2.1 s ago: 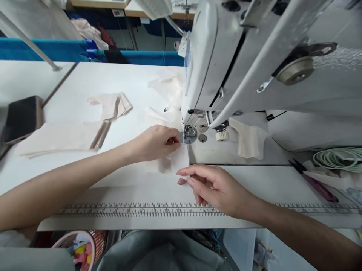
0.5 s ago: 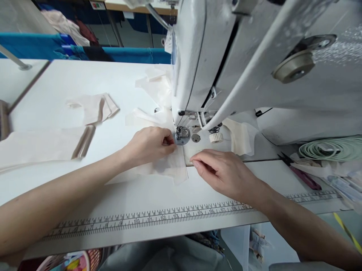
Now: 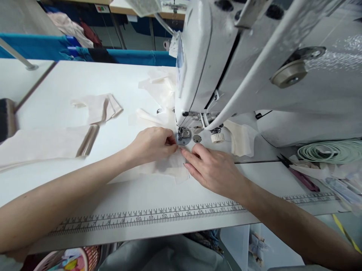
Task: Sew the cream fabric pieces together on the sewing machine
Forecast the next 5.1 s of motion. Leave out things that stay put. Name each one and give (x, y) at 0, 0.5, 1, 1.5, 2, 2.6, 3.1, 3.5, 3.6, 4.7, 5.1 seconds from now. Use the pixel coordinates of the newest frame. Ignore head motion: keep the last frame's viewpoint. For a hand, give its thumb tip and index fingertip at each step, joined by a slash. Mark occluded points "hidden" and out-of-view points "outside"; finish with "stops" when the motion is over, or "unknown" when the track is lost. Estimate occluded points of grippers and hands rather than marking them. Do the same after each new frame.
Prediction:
large sheer cream fabric panel: (158, 164) (156, 162) (154, 156) (155, 156) (153, 163) stops
small sheer cream fabric piece: (241, 138) (241, 138) (241, 138) (241, 138) (241, 138) (258, 136) (258, 143) (311, 182) (305, 184) (164, 213) (175, 222)
left hand: (176, 145)/(172, 149) (149, 150)/(146, 142) (166, 176)/(169, 176) (167, 177)/(170, 178) (182, 193)/(191, 183) (243, 156)/(252, 147) (241, 149)/(247, 143) (255, 149)/(251, 149) (263, 161)/(256, 162) (122, 194)/(144, 170) (174, 207)/(173, 204)
right hand: (187, 163)/(182, 150) (187, 162)/(181, 150) (196, 161)/(181, 149) (197, 160)/(181, 149) (229, 149)/(214, 141) (278, 134)/(266, 130) (285, 138)/(269, 135) (349, 182)/(306, 172) (330, 187)/(293, 179) (171, 219)/(173, 216) (174, 210)/(173, 206)

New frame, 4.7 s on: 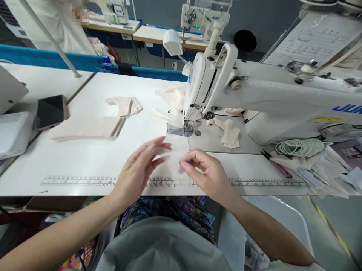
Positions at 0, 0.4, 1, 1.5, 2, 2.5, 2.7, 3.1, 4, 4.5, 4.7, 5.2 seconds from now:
large sheer cream fabric panel: (167, 146) (167, 146) (167, 146) (167, 146) (167, 146) (167, 146) (167, 146) (167, 146) (160, 134) (160, 128) stops
small sheer cream fabric piece: (176, 163) (183, 169) (181, 147) (182, 147) (183, 148) (182, 148) (182, 149) (182, 149) (183, 144) (183, 138) stops
left hand: (155, 144)/(164, 138) (183, 156)/(182, 161) (184, 134)/(181, 138) (182, 133)/(180, 137) (181, 133)/(180, 136) (181, 134)/(180, 137) (181, 134)/(180, 137) (182, 134)/(180, 136) (184, 152)/(183, 144) (183, 145)/(186, 135) stops
right hand: (181, 164)/(182, 165) (182, 163)/(181, 162) (187, 153)/(182, 157) (189, 152)/(184, 156) (189, 152)/(184, 157) (193, 148)/(189, 154) (193, 147)/(188, 141) (190, 150)/(187, 141) (188, 149)/(186, 140) (187, 144)/(185, 135) stops

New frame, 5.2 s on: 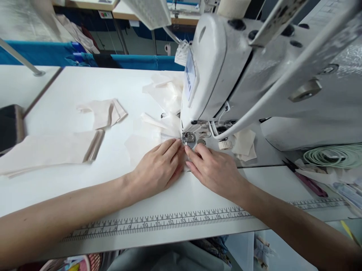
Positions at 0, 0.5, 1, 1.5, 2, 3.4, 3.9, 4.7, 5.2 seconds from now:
left hand: (181, 164)/(184, 149) (181, 164)/(183, 150) (181, 162)/(182, 148) (183, 170)/(184, 152) (180, 171)/(181, 170) (182, 170)/(186, 169) stops
right hand: (188, 161)/(186, 147) (187, 159)/(186, 146) (203, 137)/(206, 140) (198, 157)/(195, 153) (194, 170)/(190, 167) (199, 179)/(191, 174) (200, 177)/(190, 173) (204, 176)/(195, 172) (200, 176)/(190, 168)

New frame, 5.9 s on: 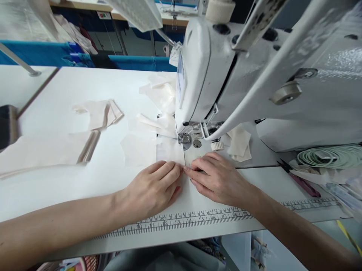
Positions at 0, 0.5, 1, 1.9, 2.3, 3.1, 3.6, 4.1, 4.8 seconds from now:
large sheer cream fabric panel: (149, 149) (149, 146) (147, 134) (147, 130) (146, 127) (162, 130) (153, 131) stops
small sheer cream fabric piece: (174, 151) (172, 147) (169, 134) (167, 131) (166, 124) (172, 127) (167, 127) stops
small sheer cream fabric piece: (97, 113) (97, 113) (97, 113) (97, 113) (97, 113) (97, 113) (96, 116) (108, 161) (169, 170)
left hand: (183, 183)/(181, 176) (181, 177)/(181, 170) (177, 164)/(181, 154) (174, 156)/(179, 147) (174, 151)/(178, 142) (166, 118)/(166, 114) (90, 122)/(92, 123) (97, 152)/(97, 158) (166, 204)/(174, 193)
right hand: (193, 178)/(183, 171) (192, 172)/(183, 165) (190, 159)/(182, 149) (194, 155)/(189, 149) (201, 143)/(202, 145) (201, 147)/(199, 147) (200, 151)/(193, 145) (198, 158)/(190, 157) (179, 182)/(171, 172)

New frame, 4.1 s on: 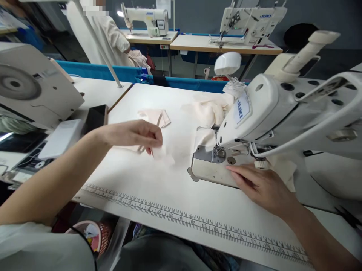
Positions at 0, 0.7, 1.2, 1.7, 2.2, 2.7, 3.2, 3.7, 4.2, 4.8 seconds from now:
small sheer cream fabric piece: (162, 154) (203, 176) (204, 175) (207, 175) stops
left hand: (165, 145)/(159, 150) (199, 204)/(206, 198) (199, 204)/(207, 200) (160, 174)/(166, 174) (130, 143)/(131, 145) (154, 141)/(158, 144) (208, 136)/(214, 130) (205, 131)/(215, 129) (208, 136)/(209, 138) (203, 130)/(203, 132)
right hand: (235, 173)/(226, 170) (212, 189)/(205, 178) (212, 187)/(205, 174) (215, 181)/(211, 165) (221, 180)/(212, 169) (227, 171)/(215, 163) (232, 174)/(219, 163) (231, 175)/(219, 165) stops

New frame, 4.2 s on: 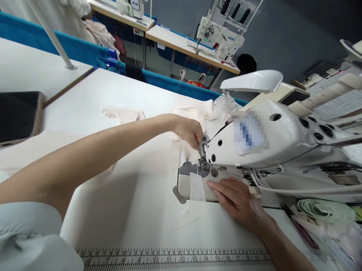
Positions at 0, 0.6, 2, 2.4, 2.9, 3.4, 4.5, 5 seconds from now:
large sheer cream fabric panel: (180, 151) (181, 148) (182, 144) (180, 151) stops
large sheer cream fabric panel: (37, 148) (37, 148) (37, 148) (37, 148) (94, 153) (92, 150) (105, 222) (104, 224)
left hand: (196, 149)/(195, 150) (189, 141)/(189, 142) (191, 129)/(190, 127) (183, 119)/(189, 111) (86, 169)/(87, 165) (95, 162)/(89, 160) outside/(144, 243) outside/(142, 241)
right hand: (218, 192)/(207, 182) (219, 192)/(208, 183) (218, 195)/(208, 185) (218, 195)/(208, 186) (218, 196)/(208, 187) (219, 194)/(209, 187) (218, 200)/(208, 192) (220, 205)/(210, 197)

